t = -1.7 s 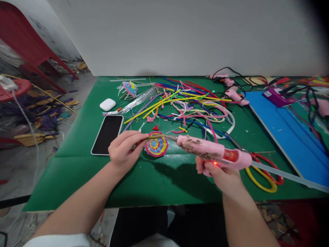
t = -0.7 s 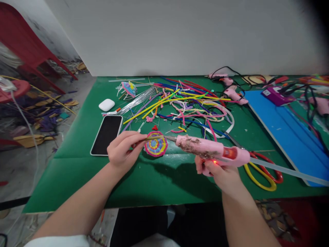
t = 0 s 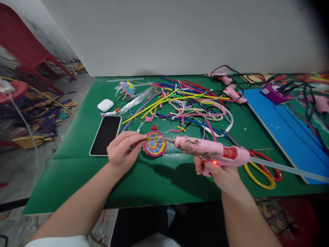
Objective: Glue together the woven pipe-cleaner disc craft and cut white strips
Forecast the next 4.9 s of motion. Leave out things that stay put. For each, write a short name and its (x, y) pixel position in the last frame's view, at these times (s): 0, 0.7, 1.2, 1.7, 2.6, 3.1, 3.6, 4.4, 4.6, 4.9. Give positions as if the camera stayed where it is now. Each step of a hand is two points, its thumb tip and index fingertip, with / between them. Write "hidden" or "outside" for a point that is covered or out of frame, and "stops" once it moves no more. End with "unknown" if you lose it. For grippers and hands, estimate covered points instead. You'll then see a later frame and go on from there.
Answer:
right hand: (202, 161)/(198, 170) (203, 161)/(198, 168) (201, 161)/(198, 170) (202, 161)/(199, 169) (204, 161)/(202, 170) (204, 163)/(202, 172) (204, 162)/(202, 171) (203, 162)/(204, 172) stops

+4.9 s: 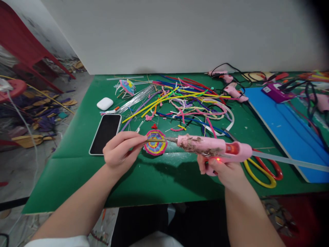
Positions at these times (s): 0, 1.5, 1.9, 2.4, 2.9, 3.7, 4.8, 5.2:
pink hot glue gun with stained barrel: (214, 147) (216, 147) (215, 148) (226, 128) (187, 150) (183, 164) stops
thin wooden stick: (152, 140) (151, 139) (152, 138) (151, 132) (146, 132) hidden (165, 140) (165, 141)
left hand: (144, 141)/(147, 139) (142, 140)/(146, 138) (143, 139)/(146, 138) (141, 134)/(150, 129) (139, 132)/(134, 127) (170, 134)/(179, 122) (154, 138)/(156, 137) (154, 139)/(157, 137)
right hand: (205, 159)/(206, 171) (206, 158)/(203, 169) (205, 160)/(204, 169) (210, 139)/(208, 140) (197, 158)/(196, 151) (162, 136)/(167, 138) (163, 142)/(160, 143) (163, 143)/(160, 144)

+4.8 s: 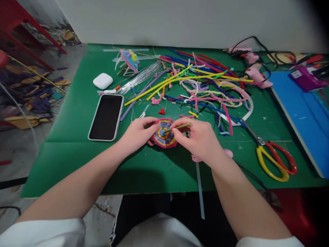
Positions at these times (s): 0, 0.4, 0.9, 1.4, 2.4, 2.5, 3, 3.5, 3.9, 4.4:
thin wooden stick: (178, 128) (177, 129) (175, 129) (172, 129) (184, 135) (184, 136) (178, 138) (177, 137) (177, 138) (159, 146)
multicolored woven pipe-cleaner disc: (164, 133) (164, 133) (164, 133) (164, 134) (167, 119) (166, 119) (166, 119) (166, 119) (166, 119) (158, 118)
left hand: (163, 125)/(164, 124) (163, 125)/(165, 124) (164, 126)/(166, 125) (164, 125)/(166, 125) (160, 124)/(159, 111) (160, 124)/(159, 110) (159, 125)/(159, 112) (160, 124)/(158, 113) (160, 124)/(159, 112) (155, 122)/(156, 109)
right hand: (176, 130)/(171, 130) (175, 131)/(170, 132) (172, 131)/(169, 131) (170, 131)/(166, 131) (177, 132)/(168, 129) (177, 133)/(168, 129) (175, 136)/(165, 132) (174, 136)/(164, 130) (174, 136)/(164, 131) (169, 140)/(156, 131)

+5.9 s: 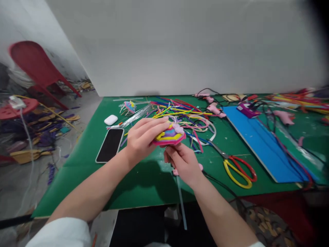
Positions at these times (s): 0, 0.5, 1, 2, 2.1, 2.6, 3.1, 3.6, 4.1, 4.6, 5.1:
multicolored woven pipe-cleaner disc: (170, 134) (184, 133) (186, 126) (177, 128) (178, 130) (181, 132) (184, 137) (183, 138) (182, 136) stops
left hand: (165, 135)/(171, 127) (178, 132)/(194, 124) (178, 129)/(191, 104) (175, 127)/(182, 113) (176, 128)/(184, 115) (182, 132)/(188, 117) (185, 136)/(193, 120) (184, 137)/(194, 122) (179, 134)/(188, 122) (179, 135)/(189, 122) (182, 137)/(190, 121)
right hand: (166, 147)/(162, 152) (182, 145)/(179, 154) (183, 141)/(178, 145) (180, 142)/(172, 146) (181, 143)/(173, 147) (182, 145)/(176, 149) (182, 147)/(177, 156) (183, 148)/(179, 156) (181, 146)/(179, 154) (182, 146)/(180, 155) (180, 146)/(177, 153)

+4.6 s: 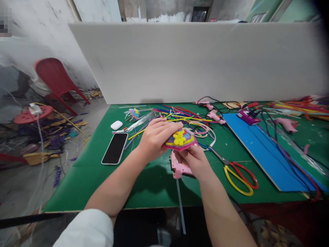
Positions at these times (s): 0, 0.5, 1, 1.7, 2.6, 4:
multicolored woven pipe-cleaner disc: (179, 139) (178, 139) (179, 140) (176, 137) (192, 153) (170, 127)
left hand: (176, 138)/(185, 127) (179, 140)/(185, 126) (176, 138)/(186, 127) (175, 137)/(184, 121) (188, 151)/(205, 138) (168, 131)/(172, 120)
right hand: (179, 148)/(178, 157) (178, 148)/(176, 155) (177, 149)/(174, 157) (181, 151)/(176, 151) (202, 146)/(199, 145) (204, 139)/(200, 130)

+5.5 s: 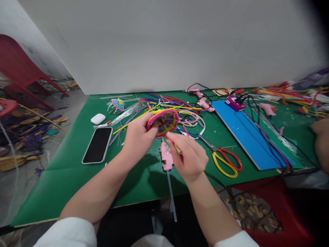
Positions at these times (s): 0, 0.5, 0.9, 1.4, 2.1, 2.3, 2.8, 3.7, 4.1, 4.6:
thin wooden stick: (172, 141) (171, 140) (147, 143) (151, 148) (144, 145) (143, 145) (145, 150) (148, 153) stops
multicolored woven pipe-cleaner disc: (163, 123) (162, 123) (140, 133) (143, 137) (143, 137) (141, 137) (139, 134) (147, 136) stops
left hand: (156, 123)/(162, 123) (154, 124)/(159, 124) (134, 137)/(138, 127) (140, 137)/(143, 132) (139, 140)/(143, 134) (137, 139)/(142, 132) (135, 136)/(138, 128) (139, 142)/(138, 126) (133, 146)/(132, 134) (130, 141)/(133, 141)
right hand: (169, 143)/(165, 135) (168, 141)/(165, 134) (146, 146)/(143, 138) (145, 147)/(143, 143) (145, 149)/(140, 146) (145, 150)/(140, 145) (145, 146)/(145, 155) (144, 145)/(146, 152) stops

